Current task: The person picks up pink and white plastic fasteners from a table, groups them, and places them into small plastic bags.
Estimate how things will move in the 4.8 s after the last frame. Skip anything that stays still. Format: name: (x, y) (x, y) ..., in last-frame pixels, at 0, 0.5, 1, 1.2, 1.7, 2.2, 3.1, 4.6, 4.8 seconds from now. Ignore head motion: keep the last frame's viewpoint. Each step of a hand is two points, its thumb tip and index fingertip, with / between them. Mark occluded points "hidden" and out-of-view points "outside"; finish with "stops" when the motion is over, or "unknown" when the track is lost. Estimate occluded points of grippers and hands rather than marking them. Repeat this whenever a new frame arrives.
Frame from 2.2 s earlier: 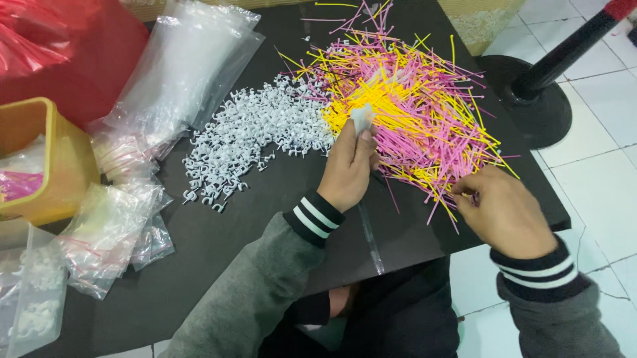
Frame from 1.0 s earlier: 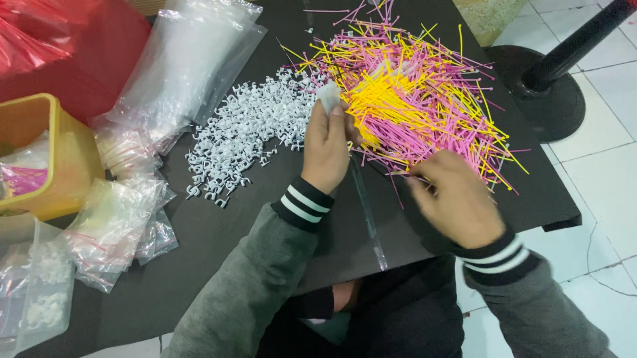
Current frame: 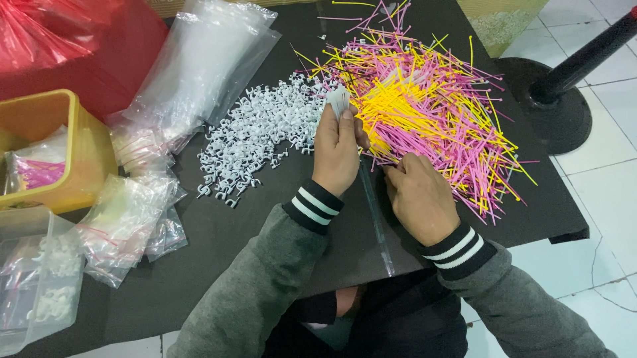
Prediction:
bundle of white cable ties: (338, 102) (338, 104) (343, 103) (369, 120) (386, 136) (391, 154) (315, 205) (314, 218) (310, 217)
left hand: (343, 112)/(357, 113) (344, 112)/(357, 114) (345, 115)/(359, 117) (373, 128)/(386, 132) (392, 148)/(403, 143) (405, 173)/(416, 148) (324, 223)/(337, 195) (323, 273)/(296, 230) (328, 279)/(298, 231)
right hand: (389, 178)/(391, 180) (391, 185)/(398, 186) (420, 184)/(423, 185) (422, 162)/(422, 161) (396, 163)/(396, 162) (454, 185)/(410, 164) (324, 249)/(308, 242) (329, 238)/(332, 214) (322, 234)/(322, 211)

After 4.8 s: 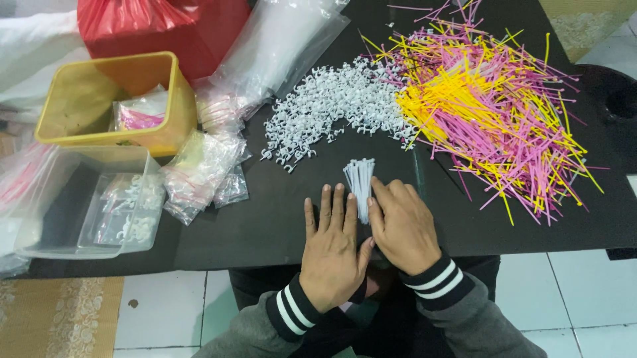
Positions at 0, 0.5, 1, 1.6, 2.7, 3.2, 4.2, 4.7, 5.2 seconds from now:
small clear plastic bag: hidden hidden hidden (264, 61) (324, 157) (318, 156) (316, 121) (324, 111) (319, 110)
left hand: (373, 241)/(350, 194) (374, 252)/(360, 201) (268, 101)/(257, 85) (245, 66)/(242, 72) (323, 206)/(309, 168) (328, 206)/(322, 181) (329, 138)/(328, 136) (338, 153)/(337, 150) (333, 151)/(334, 150)
right hand: (371, 201)/(373, 181) (359, 213)/(363, 181) (371, 206)/(376, 183) (366, 209)/(366, 191) (357, 213)/(367, 176) (360, 193)/(350, 185) (375, 208)/(397, 182) (383, 197)/(385, 191) (399, 192)/(400, 193)

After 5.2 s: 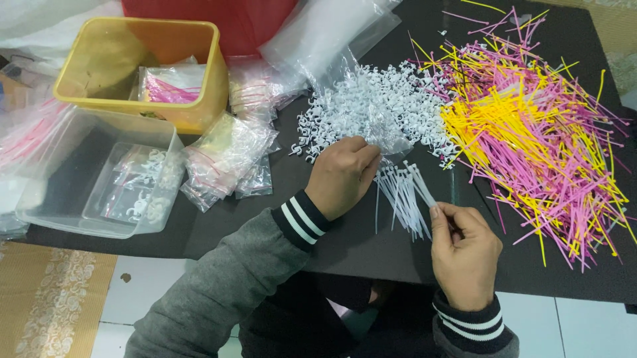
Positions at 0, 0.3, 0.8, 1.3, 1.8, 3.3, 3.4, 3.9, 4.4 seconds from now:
bundle of white cable ties: (403, 196) (404, 195) (394, 176) (397, 186) (403, 197) (398, 174) (396, 185) stops
small clear plastic bag: (366, 111) (371, 111) (376, 112) stops
left hand: (372, 157)/(374, 156) (380, 159)/(381, 155) (390, 161)/(390, 156) (385, 160)/(390, 155) (379, 157)/(384, 153) (380, 158)/(385, 156) (381, 155)/(385, 150) stops
right hand: (437, 213)/(436, 213) (423, 202)/(422, 202) (401, 167)/(405, 158) (395, 193)/(390, 177) (400, 219)/(423, 208) (396, 182)/(407, 170) (409, 193)/(416, 180) (399, 210)/(391, 200) (384, 222)/(394, 229)

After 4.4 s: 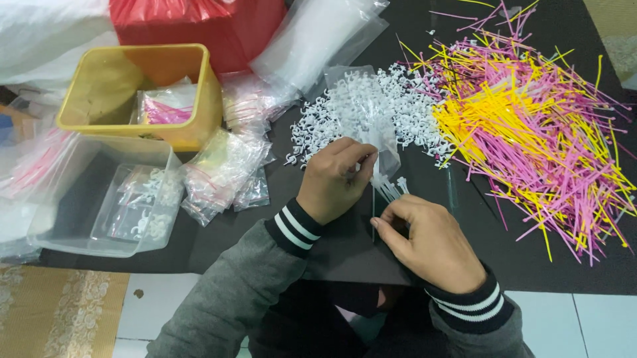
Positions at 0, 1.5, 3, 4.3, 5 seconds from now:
bundle of white cable ties: (388, 187) (381, 150) (395, 142) (397, 133) (385, 116)
small clear plastic bag: (362, 117) (361, 113) (373, 103) (376, 100) (371, 98)
left hand: (369, 159)/(372, 154) (373, 158)/(375, 155) (392, 141)/(396, 135) (393, 139)/(397, 131) (380, 123)/(383, 119)
right hand: (379, 225)/(390, 231) (383, 169)/(387, 161) (416, 171)/(415, 168) (425, 188)/(424, 188) (411, 199)/(413, 197)

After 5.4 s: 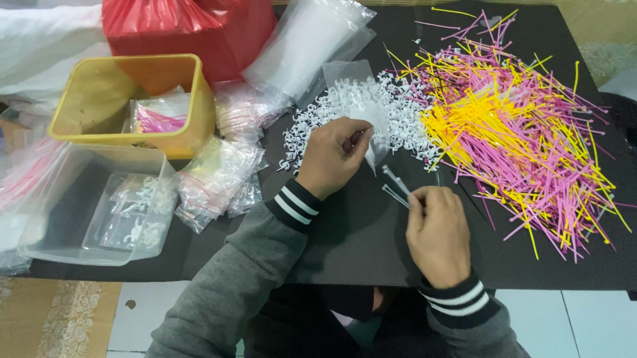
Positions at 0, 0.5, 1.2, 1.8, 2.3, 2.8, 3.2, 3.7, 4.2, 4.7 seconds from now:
bundle of white cable ties: (371, 123) (372, 120) (375, 129) (371, 125) (371, 124) (372, 121) (366, 116) (372, 119) (377, 119) (393, 132)
small clear plastic bag: (357, 107) (356, 108) (361, 113) (358, 114) (357, 111) (358, 110) (352, 106) (359, 109) (362, 111) (393, 123)
left hand: (365, 134)/(369, 128) (375, 141)/(377, 134) (368, 139)/(374, 133) (371, 143)/(376, 138) (369, 139)/(374, 134) (369, 139)/(374, 133) (368, 140)/(374, 133) (368, 139)/(372, 132) (371, 144)/(377, 142) (360, 117)/(365, 113)
right hand: (415, 198)/(413, 202) (382, 159)/(389, 151) (407, 208)/(410, 209) (401, 189)/(400, 191) (384, 202)/(391, 181) (394, 185)/(392, 184) (380, 164)/(383, 155) (373, 202)/(400, 202) (384, 185)/(391, 186) (402, 111)/(413, 94)

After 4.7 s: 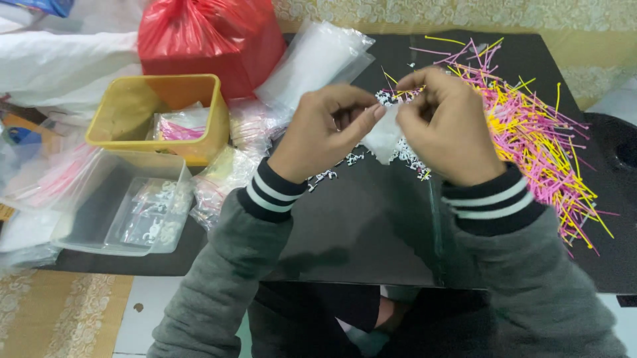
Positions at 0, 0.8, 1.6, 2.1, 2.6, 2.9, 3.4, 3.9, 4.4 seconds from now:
bundle of white cable ties: (384, 137) (405, 155) (380, 205) (376, 201) (376, 208) (374, 202) (374, 200) (372, 196) (377, 203)
small clear plastic bag: (384, 129) (407, 142) (391, 238) (391, 234) (386, 218) (383, 211) stops
left hand: (357, 124)/(361, 121) (396, 151)/(395, 144) (373, 278)/(387, 245) (364, 273)/(384, 240) (372, 262)/(375, 257) (366, 246)/(363, 213) (370, 239)/(363, 202) (371, 239)/(378, 207) (373, 244)/(366, 198)
right hand: (391, 119)/(401, 107) (421, 130)/(410, 136) (418, 319)/(389, 286) (410, 323)/(400, 260) (414, 246)/(409, 241) (404, 218)/(406, 203) (403, 222)/(411, 192) (380, 252)/(380, 216) (390, 245)/(403, 201)

